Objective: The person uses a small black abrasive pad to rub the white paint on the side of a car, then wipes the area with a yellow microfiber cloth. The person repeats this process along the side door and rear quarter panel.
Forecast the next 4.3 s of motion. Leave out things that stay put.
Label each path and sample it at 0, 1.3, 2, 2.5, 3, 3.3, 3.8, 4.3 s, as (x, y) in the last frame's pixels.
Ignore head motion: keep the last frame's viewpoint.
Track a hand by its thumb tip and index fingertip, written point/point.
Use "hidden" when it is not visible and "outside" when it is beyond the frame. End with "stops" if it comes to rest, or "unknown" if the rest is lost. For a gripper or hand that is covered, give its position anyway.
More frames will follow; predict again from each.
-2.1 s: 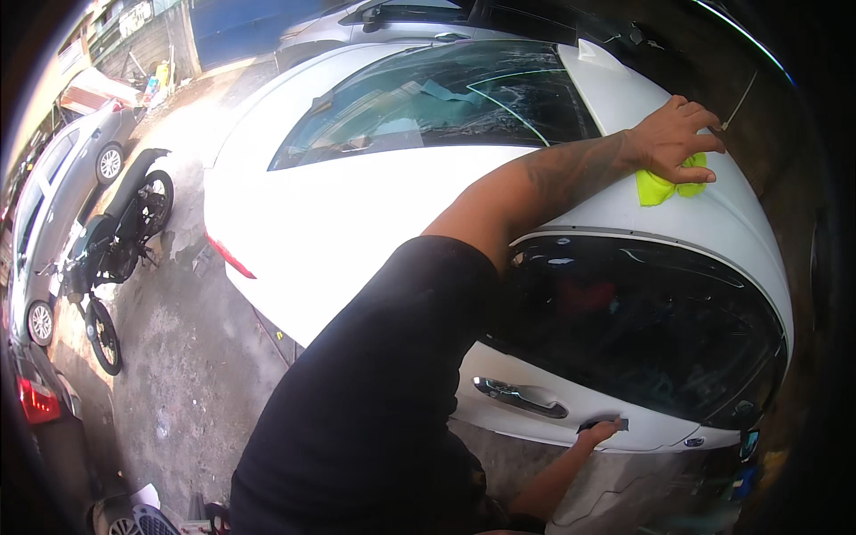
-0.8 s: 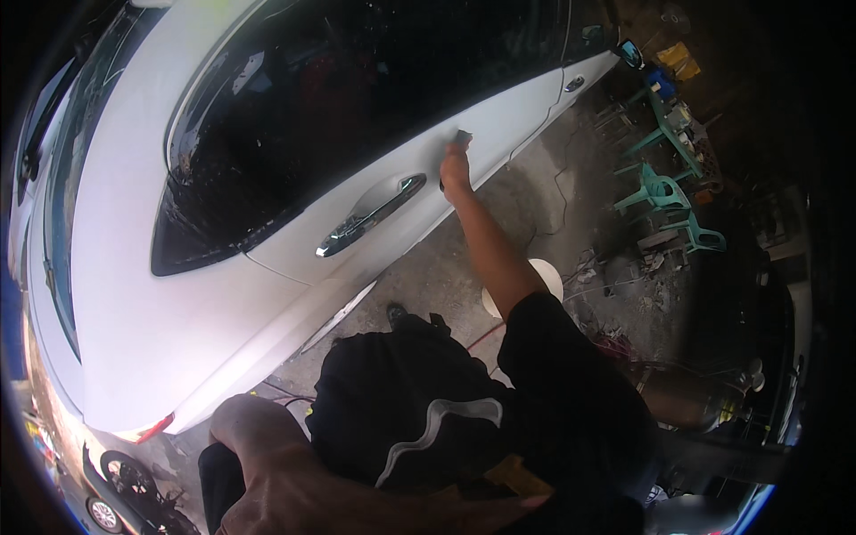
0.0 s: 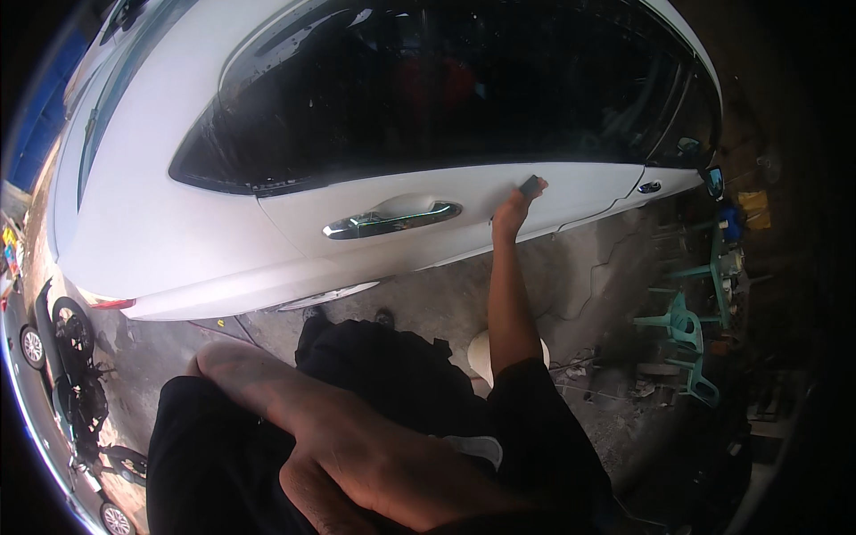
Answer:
black abrasive sanding pad: (530, 189) (494, 191) (429, 190) (303, 226) (334, 271) (374, 326) (303, 237) (322, 211)
yellow microfiber cloth: hidden hidden hidden hidden hidden (327, 128) (307, 185) hidden
left hand: outside/(424, 533) (284, 369)/(350, 272) unknown
right hand: (504, 188)/(525, 179) (471, 192)/(497, 169) (414, 206)/(444, 179) (297, 243)/(333, 209) (337, 288)/(363, 256) (384, 332)/(383, 324) (280, 259)/(310, 228) (291, 228)/(332, 205)

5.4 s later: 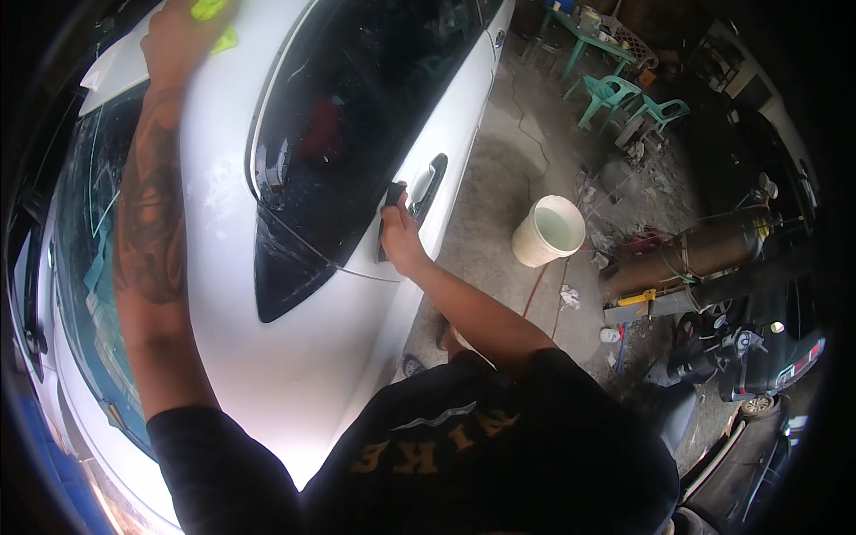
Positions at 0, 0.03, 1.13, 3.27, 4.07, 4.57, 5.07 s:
black abrasive sanding pad: (392, 205) (402, 193) (371, 253) (355, 274) (374, 264) (443, 243) (460, 228)
left hand: (232, 3)/(203, 0) (238, 1)/outside outside outside (218, 0)/outside (425, 138)/(441, 76) (444, 199)/(427, 180)
right hand: (388, 216)/(393, 201) (398, 200)/(394, 194) (372, 291)/(374, 241) (371, 308)/(363, 260) (366, 272)/(373, 240) (485, 222)/(454, 214) (493, 242)/(476, 219)

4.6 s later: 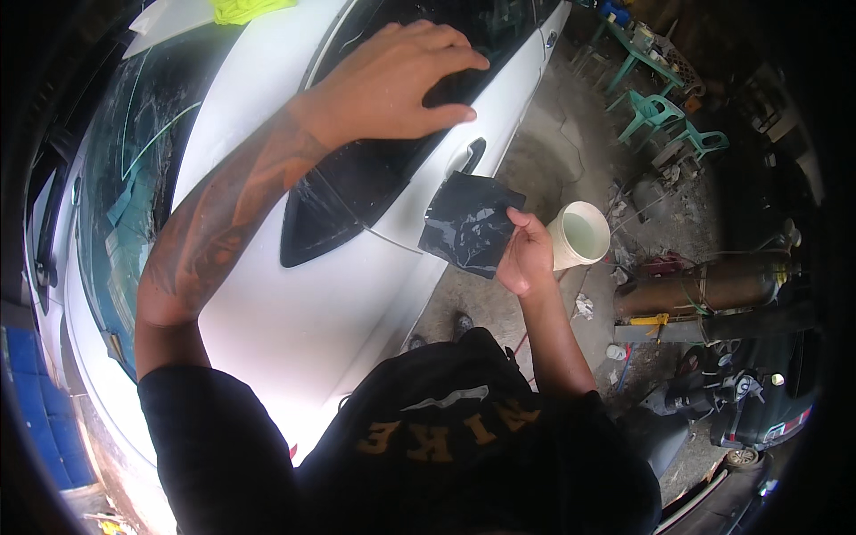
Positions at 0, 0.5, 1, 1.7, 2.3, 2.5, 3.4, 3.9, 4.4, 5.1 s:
black abrasive sanding pad: (468, 223) (487, 209) (511, 251) (403, 237) (401, 233) (397, 234) (409, 214) (402, 220) (390, 230) (404, 217)
left hand: (463, 115)/(485, 59) (474, 178)/(460, 158) (507, 270)/(500, 261) outside outside outside outside outside outside outside
right hand: (512, 208)/(482, 196) (517, 228)/(503, 203) (526, 242)/(530, 220) (374, 250)/(396, 212) (375, 241)/(403, 209) (371, 241)/(398, 208) (387, 233)/(420, 199) (387, 242)/(411, 205) (376, 256)/(400, 215) (394, 239)/(408, 207)

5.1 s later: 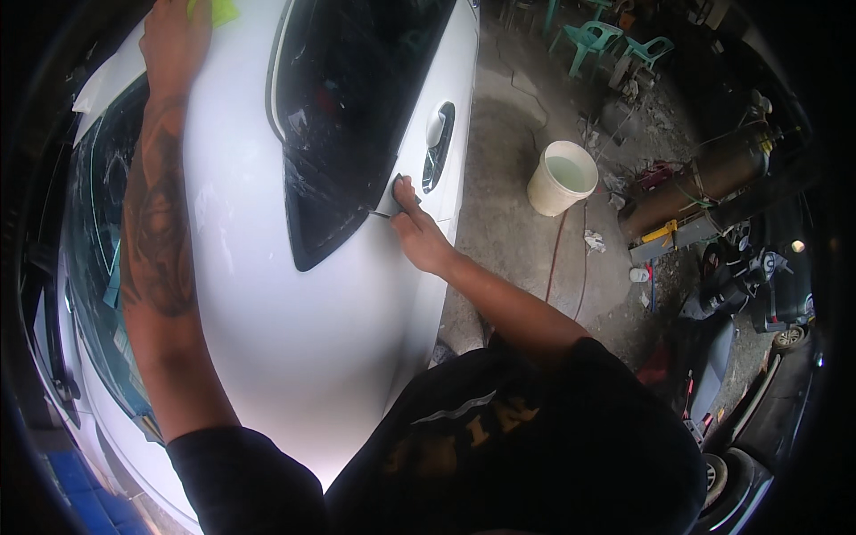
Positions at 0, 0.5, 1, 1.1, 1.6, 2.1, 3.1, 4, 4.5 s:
black abrasive sanding pad: (401, 195) (412, 160) (428, 175) (428, 167) (488, 132) (471, 102) (403, 158) (405, 160) (398, 175)
left hand: (200, 0)/outside outside outside (343, 5)/outside (495, 108)/(536, 64) (426, 52)/outside (222, 2)/outside outside outside
right hand: (399, 218)/(402, 186) (405, 189)/(409, 148) (448, 177)/(421, 161) (450, 149)/(421, 154) (516, 68)/(469, 64) (472, 113)/(464, 99) (390, 182)/(411, 152) (396, 184)/(412, 158) (394, 199)/(405, 171)

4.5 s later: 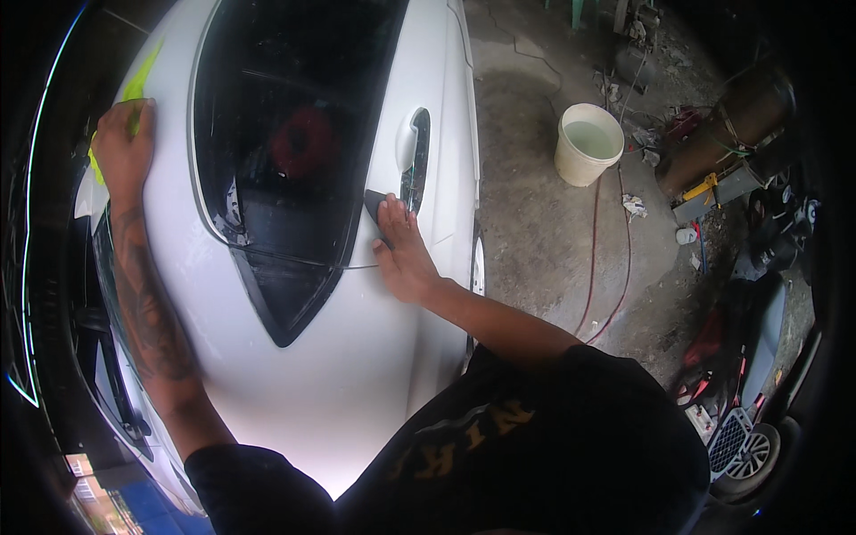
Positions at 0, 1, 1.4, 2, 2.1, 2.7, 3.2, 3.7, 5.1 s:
black abrasive sanding pad: (379, 209) (381, 179) (379, 180) (375, 184) (375, 196) (377, 200) (376, 192) (373, 143) (374, 216)
yellow microfiber cloth: (126, 111) (126, 111) (126, 111) (126, 111) (126, 111) (126, 111) (126, 111) (126, 111) (181, 112)
left hand: (148, 104)/(139, 103) (152, 95)/(143, 97) (154, 97)/(143, 96) (147, 99)/(141, 96) (145, 94)/(137, 84) (129, 101)/(120, 96) (131, 102)/(120, 103) (133, 99)/(122, 100) (219, 130)/(188, 109)
right hand: (378, 236)/(387, 200) (379, 211)/(392, 175) (378, 211)/(386, 177) (378, 220)/(384, 181) (378, 224)/(384, 185) (374, 225)/(378, 184) (370, 228)/(379, 188) (371, 170)/(376, 136) (378, 255)/(379, 212)

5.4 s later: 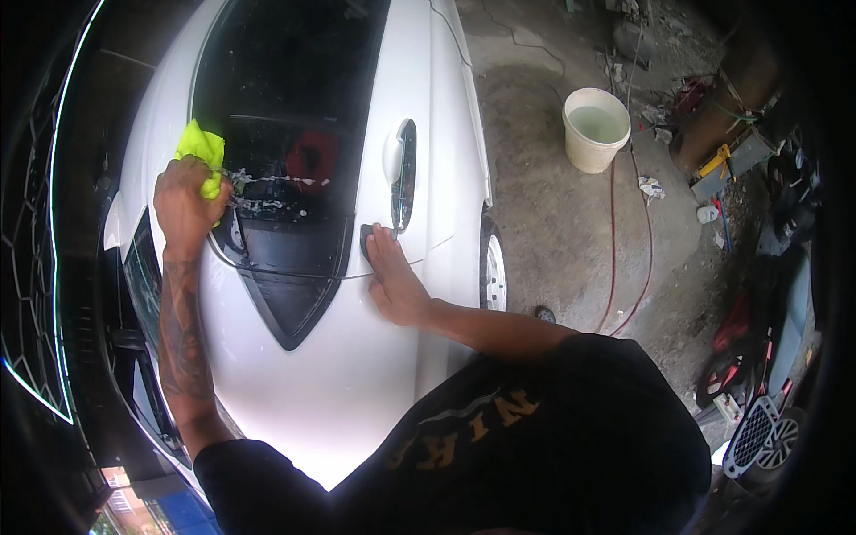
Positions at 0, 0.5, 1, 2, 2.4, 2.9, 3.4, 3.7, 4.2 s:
black abrasive sanding pad: (369, 241) (364, 179) (369, 218) (368, 231) (371, 219) (386, 148) (380, 136) (369, 166) (361, 151)
yellow microfiber cloth: (201, 156) (206, 157) (314, 234) (281, 221) (255, 197) (236, 170) (242, 176) (248, 182) (261, 134)
left hand: (220, 177)/(204, 171) (223, 169)/(207, 169) (327, 264)/(326, 222) (326, 248)/(323, 234) (294, 211)/(286, 202) (283, 163)/(269, 156) (291, 186)/(276, 182) (284, 190)/(273, 188) (289, 146)/(277, 145)
right hand: (374, 272)/(372, 231) (364, 221)/(368, 184) (372, 262)/(370, 221) (375, 283)/(369, 235) (370, 254)/(375, 212) (376, 170)/(390, 144) (370, 153)/(388, 130) (367, 200)/(371, 162) (361, 182)/(365, 151)

